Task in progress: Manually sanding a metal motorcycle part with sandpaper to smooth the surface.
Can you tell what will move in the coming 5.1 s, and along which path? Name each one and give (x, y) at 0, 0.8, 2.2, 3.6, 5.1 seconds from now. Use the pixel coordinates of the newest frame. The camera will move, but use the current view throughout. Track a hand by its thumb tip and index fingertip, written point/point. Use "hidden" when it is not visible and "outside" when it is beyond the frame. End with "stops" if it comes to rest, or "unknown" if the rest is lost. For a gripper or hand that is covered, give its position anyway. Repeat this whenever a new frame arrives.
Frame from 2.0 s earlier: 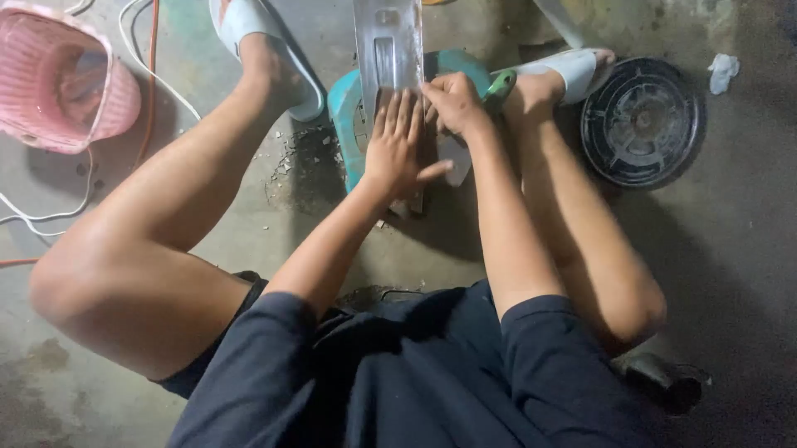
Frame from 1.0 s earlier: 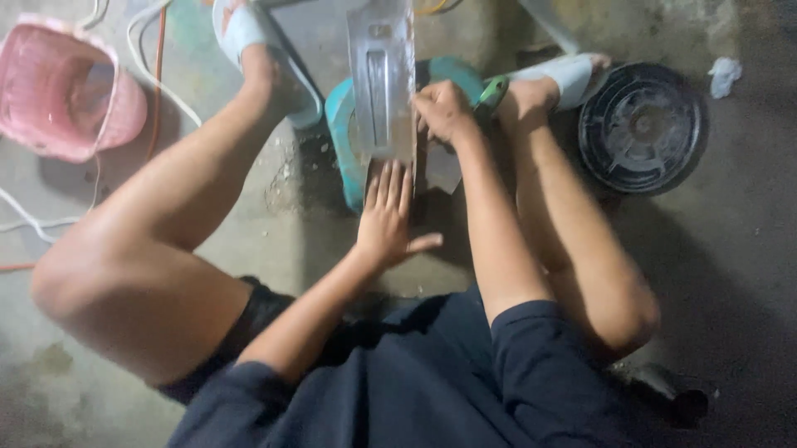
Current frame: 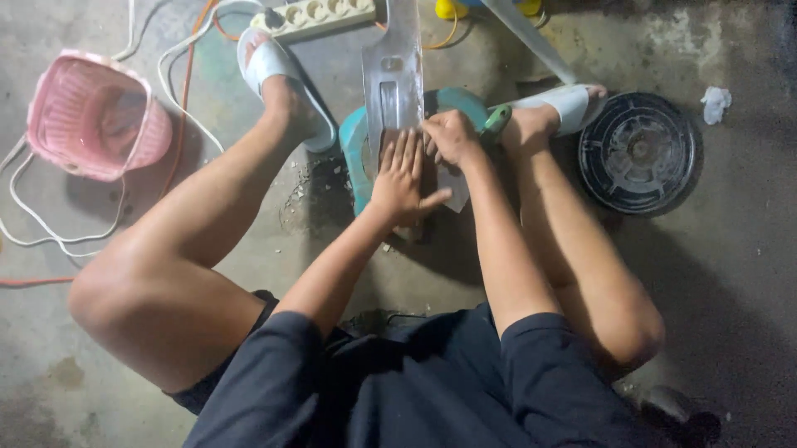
long curved metal chain guard: (394, 85) (391, 89) (409, 61) (406, 115) (403, 98)
brown piece of sandpaper: (400, 141) (398, 170) (409, 79) (404, 82) (403, 124)
left hand: (451, 198)/(418, 142) (450, 223)/(413, 169) (427, 113)/(424, 74) (419, 115)/(421, 79) (425, 159)/(422, 120)
right hand: (424, 126)/(426, 142) (422, 127)/(423, 143) (418, 228)/(420, 236) (415, 220)/(428, 235) (428, 210)/(430, 218)

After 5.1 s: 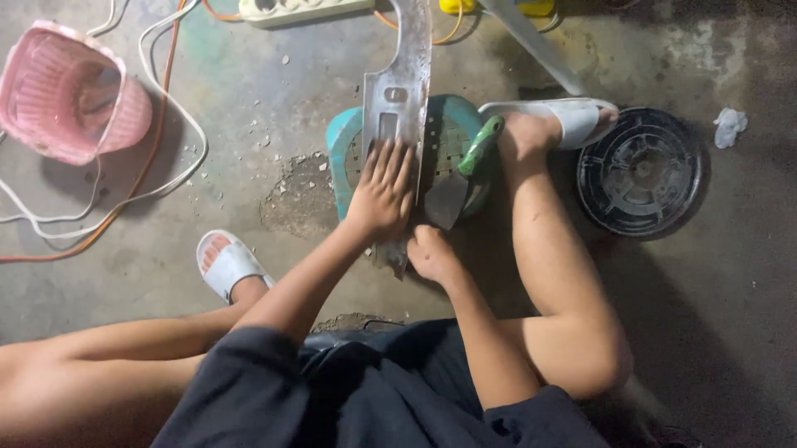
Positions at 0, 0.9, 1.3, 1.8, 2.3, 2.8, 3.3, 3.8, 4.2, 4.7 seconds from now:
long curved metal chain guard: (395, 115) (395, 117) (390, 121) (393, 118) (402, 99) (400, 102) (394, 118) stops
brown piece of sandpaper: (390, 152) (378, 138) (373, 157) (378, 135) (394, 109) (396, 110) (395, 134) (397, 145) (397, 131) (399, 143)
left hand: (413, 192)/(412, 150) (410, 174)/(397, 131) (406, 198)/(392, 152) (415, 174)/(398, 129) (438, 149)/(413, 105) (450, 166)/(412, 111) (447, 188)/(412, 128) (444, 206)/(412, 143) (448, 189)/(414, 126) (450, 204)/(415, 139)

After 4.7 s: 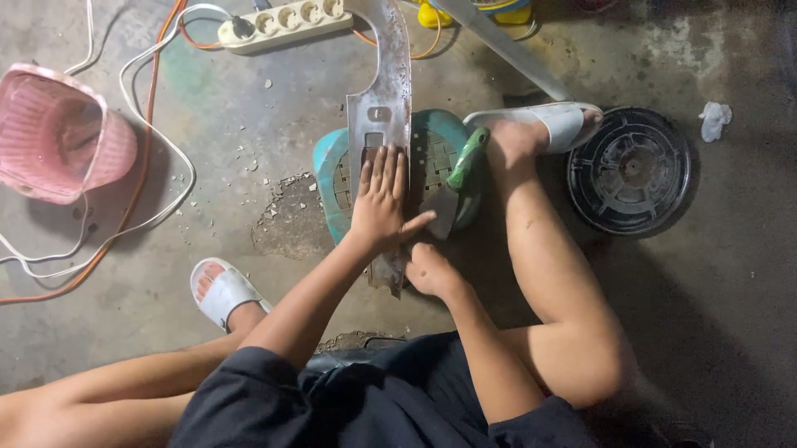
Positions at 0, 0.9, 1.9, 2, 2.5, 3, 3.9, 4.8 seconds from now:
long curved metal chain guard: (379, 131) (384, 132) (380, 143) (380, 140) (383, 140) (380, 151) (392, 169) (389, 195)
brown piece of sandpaper: (384, 159) (386, 147) (377, 212) (378, 208) (383, 206) (379, 187) (372, 175) (271, 176)
left hand: (437, 218)/(400, 155) (436, 209)/(404, 144) (414, 280)/(399, 215) (413, 277)/(398, 212) (426, 272)/(402, 208) (429, 248)/(397, 188) (420, 233)/(393, 174) (277, 177)/(304, 163)
right hand: (408, 265)/(413, 266) (407, 269)/(412, 275) (412, 278)/(407, 282) (415, 281)/(412, 281) (387, 303)/(398, 304) (399, 315)/(408, 325) (433, 269)/(439, 285) (479, 192)/(497, 215)

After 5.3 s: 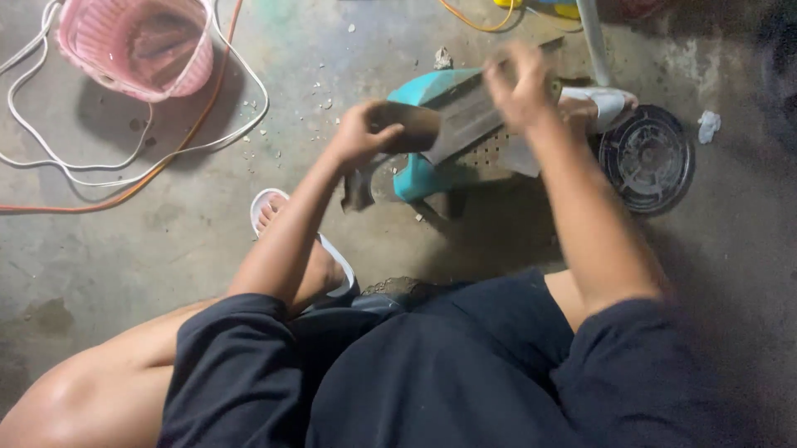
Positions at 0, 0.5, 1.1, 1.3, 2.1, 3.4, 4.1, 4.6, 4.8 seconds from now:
long curved metal chain guard: (458, 122) (440, 127) (447, 118) (449, 111) (460, 109) (477, 104) stops
brown piece of sandpaper: (410, 128) (455, 109) (396, 145) (435, 127) (401, 151) (415, 148) (408, 154) (398, 158) (411, 135)
left hand: (395, 131)/(392, 108) (335, 140)/(329, 146) (348, 193)/(343, 178) (361, 192)/(357, 176) (368, 181)/(368, 166) (373, 177)/(371, 160) (371, 173)/(370, 156) (371, 170)/(370, 150) (371, 168)/(371, 150)
right hand: (489, 69)/(498, 54) (468, 131)/(462, 113) (407, 169)/(384, 147) (447, 143)/(426, 123) (414, 172)/(395, 150) (416, 177)/(403, 147) (417, 198)/(391, 163) (402, 202)/(377, 174) (413, 181)/(390, 149)

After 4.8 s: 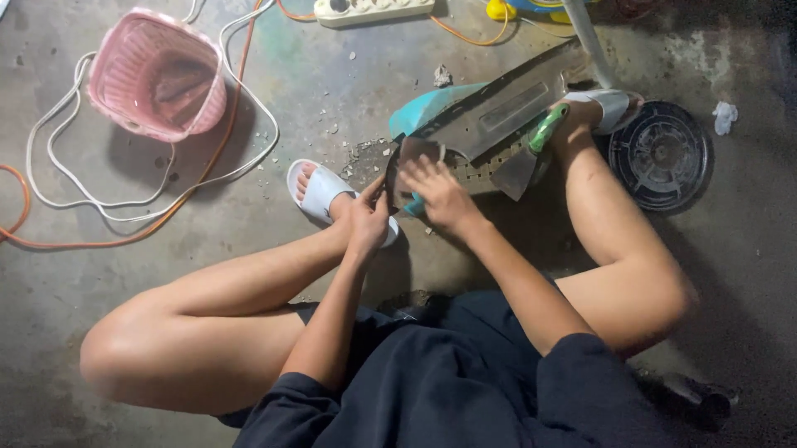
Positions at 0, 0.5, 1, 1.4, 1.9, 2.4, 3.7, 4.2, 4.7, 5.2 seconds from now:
brown piece of sandpaper: (421, 156) (433, 155) (426, 166) (414, 178) (415, 179) (423, 164) (444, 138) (435, 151) (423, 152) (424, 156)
right hand: (428, 200)/(402, 172) (427, 190)/(410, 164) (414, 196)/(400, 180) (417, 224)/(394, 198) (410, 219)/(394, 200) (417, 193)/(397, 180) (432, 170)/(418, 153) (429, 185)/(412, 170) (412, 187)/(393, 175) (422, 197)/(400, 176)

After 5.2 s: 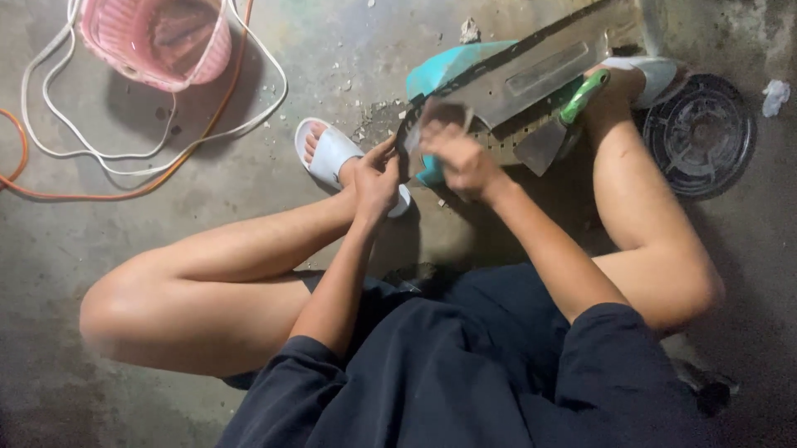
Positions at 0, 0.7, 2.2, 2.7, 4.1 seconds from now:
brown piece of sandpaper: (446, 119) (448, 114) (442, 132) (434, 155) (426, 173)
right hand: (440, 164)/(419, 140) (440, 154)/(419, 134) (426, 160)/(413, 139) (416, 170)/(411, 143) (424, 171)/(442, 189)

